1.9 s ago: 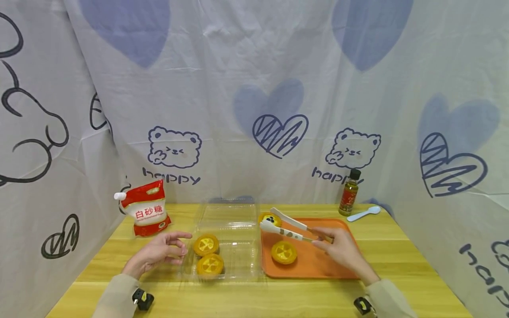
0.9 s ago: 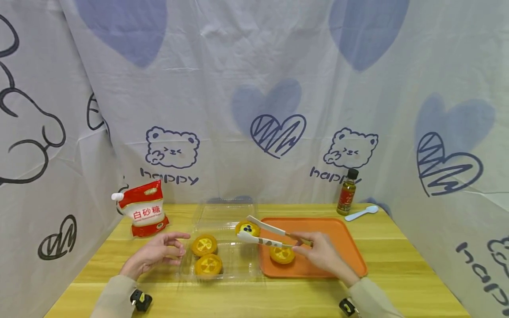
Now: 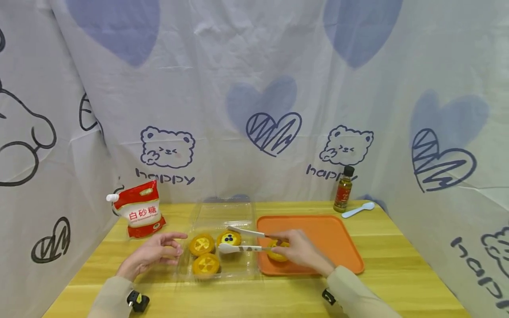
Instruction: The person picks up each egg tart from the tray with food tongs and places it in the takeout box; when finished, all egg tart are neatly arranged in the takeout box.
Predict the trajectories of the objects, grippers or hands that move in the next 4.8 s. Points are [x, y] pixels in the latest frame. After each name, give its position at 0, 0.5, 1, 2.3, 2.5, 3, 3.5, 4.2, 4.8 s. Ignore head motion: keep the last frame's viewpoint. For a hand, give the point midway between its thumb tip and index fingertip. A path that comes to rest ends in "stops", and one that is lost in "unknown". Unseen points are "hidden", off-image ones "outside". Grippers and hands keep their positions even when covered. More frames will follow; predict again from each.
white-tipped food tongs: [262, 242] [259, 242] [260, 242] [260, 241] [260, 241] [261, 241] [269, 239] [290, 238] [303, 239]
right hand: [266, 238] [261, 237] [263, 238] [264, 237] [264, 237] [266, 237] [273, 235] [293, 234] [306, 233]

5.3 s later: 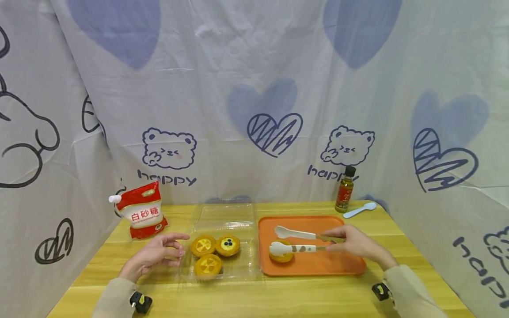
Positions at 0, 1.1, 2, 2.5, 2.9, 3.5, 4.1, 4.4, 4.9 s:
white-tipped food tongs: [315, 243] [318, 246] [313, 237] [306, 233] [296, 236] [283, 241] [276, 242] stops
egg tart with yellow fruit pieces: [282, 253] [281, 251] [275, 235] [267, 229] [257, 235] [246, 249] [241, 258] stops
right hand: [317, 236] [320, 240] [317, 234] [308, 230] [300, 231] [288, 235] [280, 236] [277, 233] [277, 233]

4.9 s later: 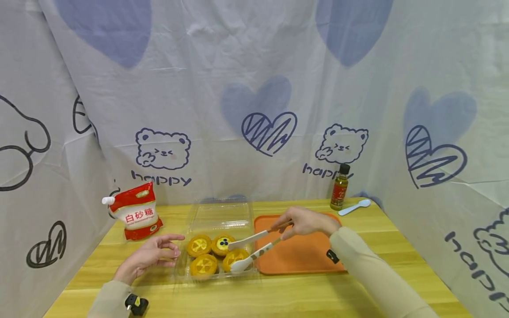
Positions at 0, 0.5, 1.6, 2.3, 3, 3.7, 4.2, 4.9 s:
white-tipped food tongs: [269, 239] [271, 240] [279, 237] [291, 233] [304, 235] [323, 232] [341, 232] [371, 234]
right hand: [272, 232] [275, 230] [283, 229] [295, 228] [308, 231] [326, 234] [341, 236] [364, 237]

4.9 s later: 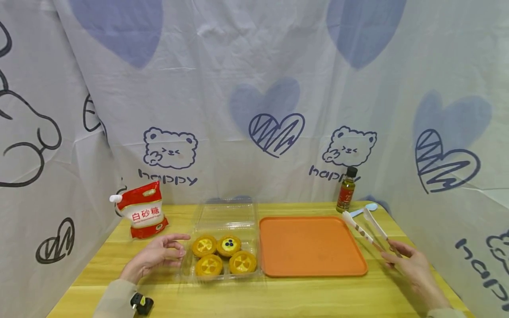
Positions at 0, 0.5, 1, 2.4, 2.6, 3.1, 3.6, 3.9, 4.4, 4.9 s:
white-tipped food tongs: [379, 238] [382, 243] [380, 248] stops
left hand: [189, 241] [189, 241] [189, 241] [189, 240] [190, 239] [190, 228] [191, 222] [194, 217] stops
right hand: [372, 241] [381, 246] [378, 251] [374, 244] [361, 242] [316, 240] [281, 235] [268, 230] [259, 222] [257, 219]

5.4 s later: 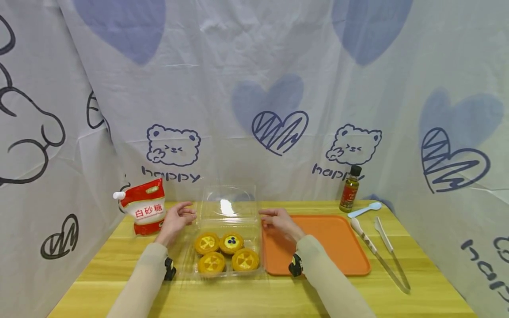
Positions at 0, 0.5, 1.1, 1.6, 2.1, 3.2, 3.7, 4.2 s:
left hand: [196, 207] [195, 205] [195, 207] [194, 211] [190, 211] [188, 237] stops
right hand: [259, 213] [260, 205] [260, 207] [261, 211] [261, 209] [260, 235] stops

